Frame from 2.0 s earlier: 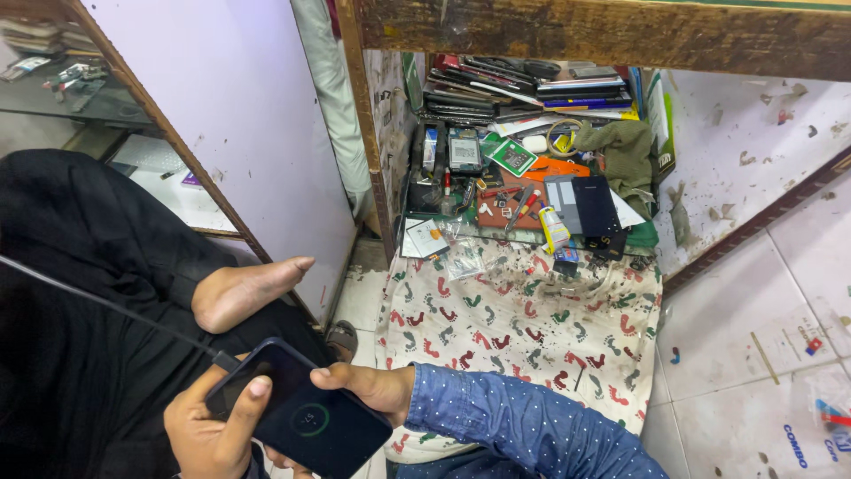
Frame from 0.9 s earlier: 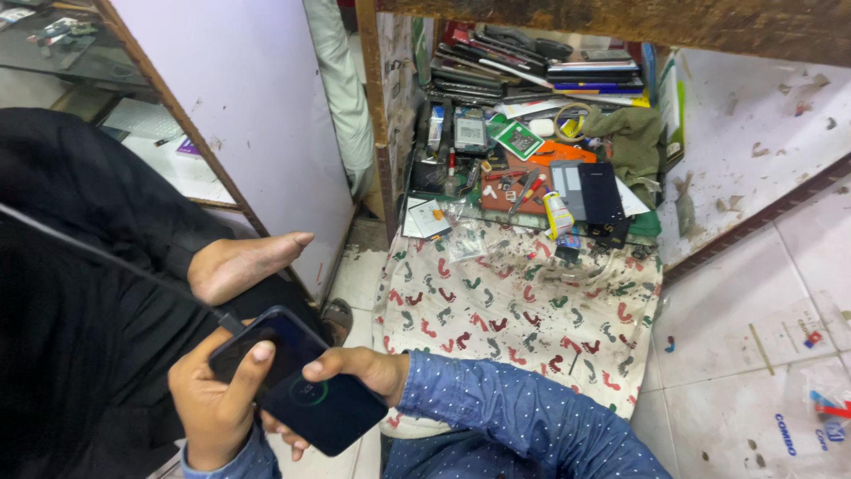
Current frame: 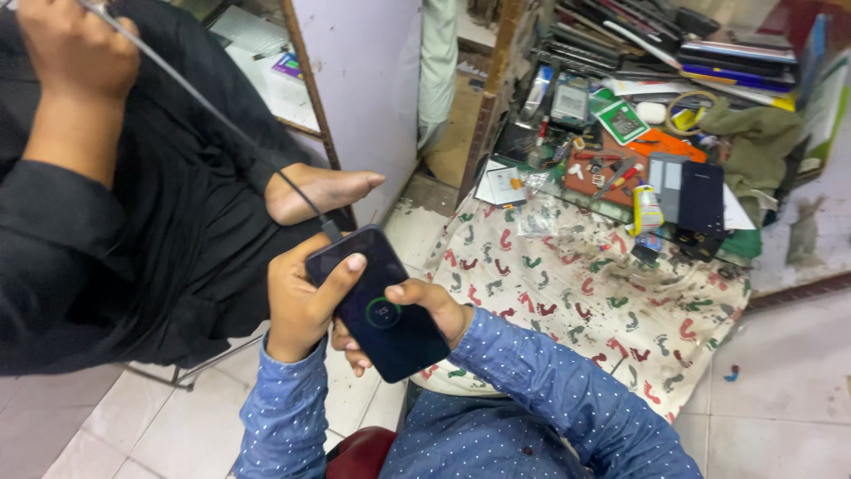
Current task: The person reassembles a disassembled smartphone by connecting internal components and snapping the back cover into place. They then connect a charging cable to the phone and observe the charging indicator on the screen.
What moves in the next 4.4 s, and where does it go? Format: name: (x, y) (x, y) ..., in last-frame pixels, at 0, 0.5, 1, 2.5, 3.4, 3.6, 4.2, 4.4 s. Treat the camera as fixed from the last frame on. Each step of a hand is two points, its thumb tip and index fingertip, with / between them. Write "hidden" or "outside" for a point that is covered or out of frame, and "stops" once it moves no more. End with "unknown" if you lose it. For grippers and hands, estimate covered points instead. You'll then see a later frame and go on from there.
dark blue smartphone: (378, 303) (380, 308) (366, 336) (366, 336) (377, 331) (378, 332) stops
grey charging cable: (219, 117) (200, 110) (192, 173) (198, 189) (183, 136) (180, 134) (197, 154) (198, 156)
left hand: (356, 258)/(356, 262) (334, 257)/(351, 222) (283, 276)/(316, 271) (283, 276)/(310, 276) (303, 268)/(334, 262) (306, 269)/(335, 262) stops
right hand: (396, 290)/(344, 330) (392, 293)/(350, 335) (376, 325)/(346, 371) (377, 327)/(341, 370) (398, 303)/(348, 362) (399, 302)/(345, 357) (404, 307)/(357, 368) (405, 309)/(358, 364)

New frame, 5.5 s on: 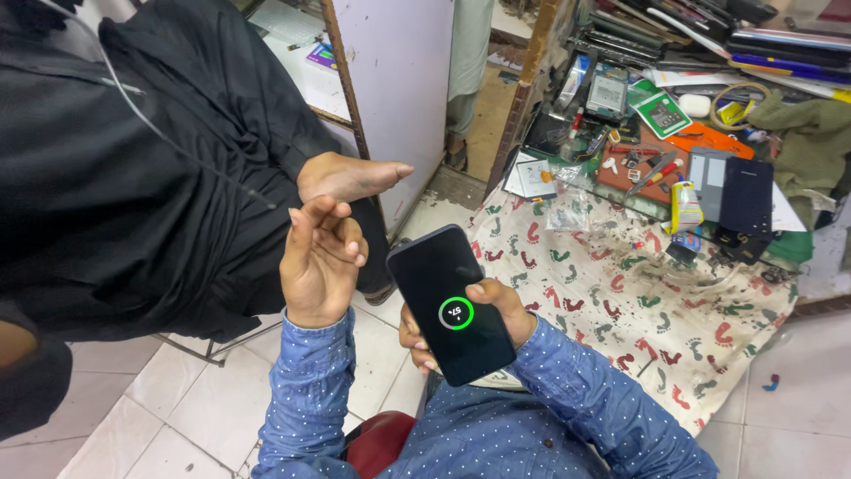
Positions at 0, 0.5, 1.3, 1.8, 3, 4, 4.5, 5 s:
dark blue smartphone: (451, 305) (604, 289) (675, 357) (658, 349) (599, 375) (620, 388) (611, 387) (609, 388)
left hand: (292, 216)/(337, 207) (505, 295)/(510, 278) (586, 390)/(587, 354) (569, 375)/(573, 349) (530, 356)/(519, 374) (367, 298)/(382, 226) (330, 291)/(336, 208) (412, 263)/(446, 209)
right hand: (475, 288)/(415, 322) (623, 311)/(560, 270) (687, 398)/(636, 338) (666, 391)/(615, 325) (626, 411)/(580, 339) (619, 426)/(575, 356) (615, 420)/(571, 354) (617, 419)/(569, 352)

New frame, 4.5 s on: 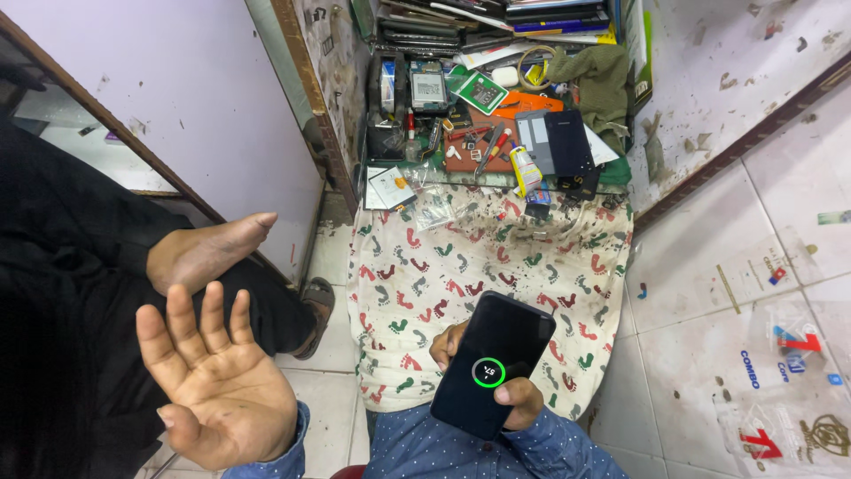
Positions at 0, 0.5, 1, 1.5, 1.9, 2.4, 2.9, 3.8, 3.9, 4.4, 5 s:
dark blue smartphone: (493, 365) (492, 367) (492, 363) (491, 368) (490, 363) (493, 356) (495, 353) (492, 357) (492, 357) (491, 357) (497, 347)
left hand: (162, 411)/(150, 316) (259, 335)/(288, 262) (336, 301)/(399, 271) (335, 298)/(401, 270) (342, 301)/(409, 274) (352, 303)/(413, 279) (357, 306)/(414, 284) (367, 306)/(417, 286) (367, 306)/(417, 286) (370, 305)/(418, 287) (375, 305)/(419, 287)
right hand: (502, 396)/(456, 348) (504, 393)/(453, 347) (506, 385)/(460, 342) (506, 385)/(461, 340) (506, 381)/(460, 337) (510, 372)/(465, 332) (511, 369)/(472, 326) (509, 372)/(467, 325) (508, 372)/(467, 325) (507, 372)/(465, 329) (512, 364)/(468, 323)

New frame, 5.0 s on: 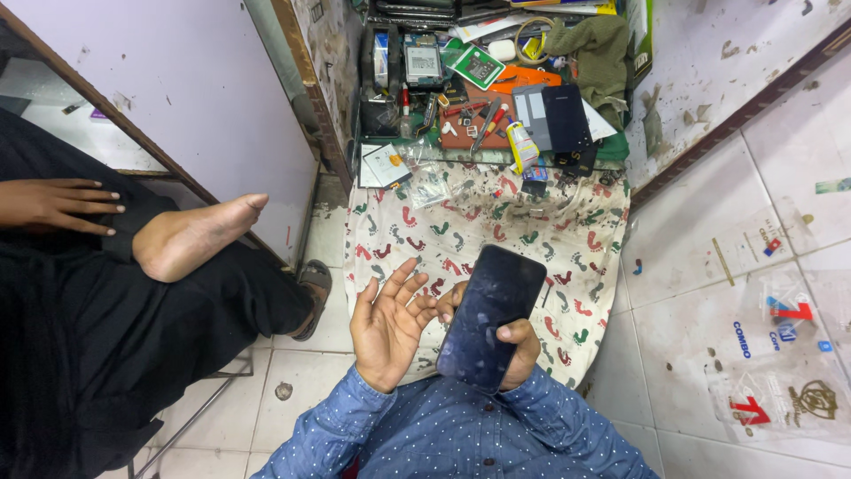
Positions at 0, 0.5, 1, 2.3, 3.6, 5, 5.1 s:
dark blue smartphone: (492, 318) (503, 320) (509, 326) (511, 330) (465, 368) stops
left hand: (372, 281)/(416, 263) (387, 286)/(424, 275) (359, 243)/(372, 200) (471, 321)/(485, 317) (459, 359)/(451, 349) (467, 355)/(462, 347) (467, 355)/(462, 346)
right hand: (507, 334)/(464, 295) (504, 347)/(471, 298) (510, 356)/(482, 301) (488, 351)/(496, 304) (475, 345)/(431, 356) (484, 348)/(439, 372) (483, 346)/(439, 367)

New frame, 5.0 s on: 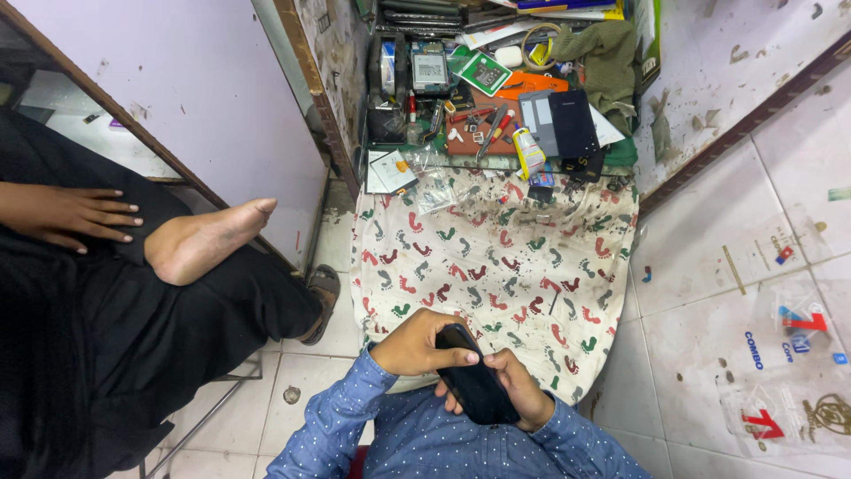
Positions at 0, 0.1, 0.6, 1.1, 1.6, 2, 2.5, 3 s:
dark blue smartphone: (476, 375) (476, 373) (473, 371) (472, 372) (472, 352) (469, 343) stops
left hand: (472, 361)/(467, 353) (472, 360)/(467, 351) (470, 358)/(469, 351) (468, 360)/(470, 354) (464, 344)/(465, 336) (473, 339)/(474, 331) stops
right hand: (490, 353)/(444, 377) (488, 351)/(444, 372) (491, 353)/(444, 372) (486, 357)/(447, 374) (482, 365)/(484, 341) (483, 345)/(488, 331) stops

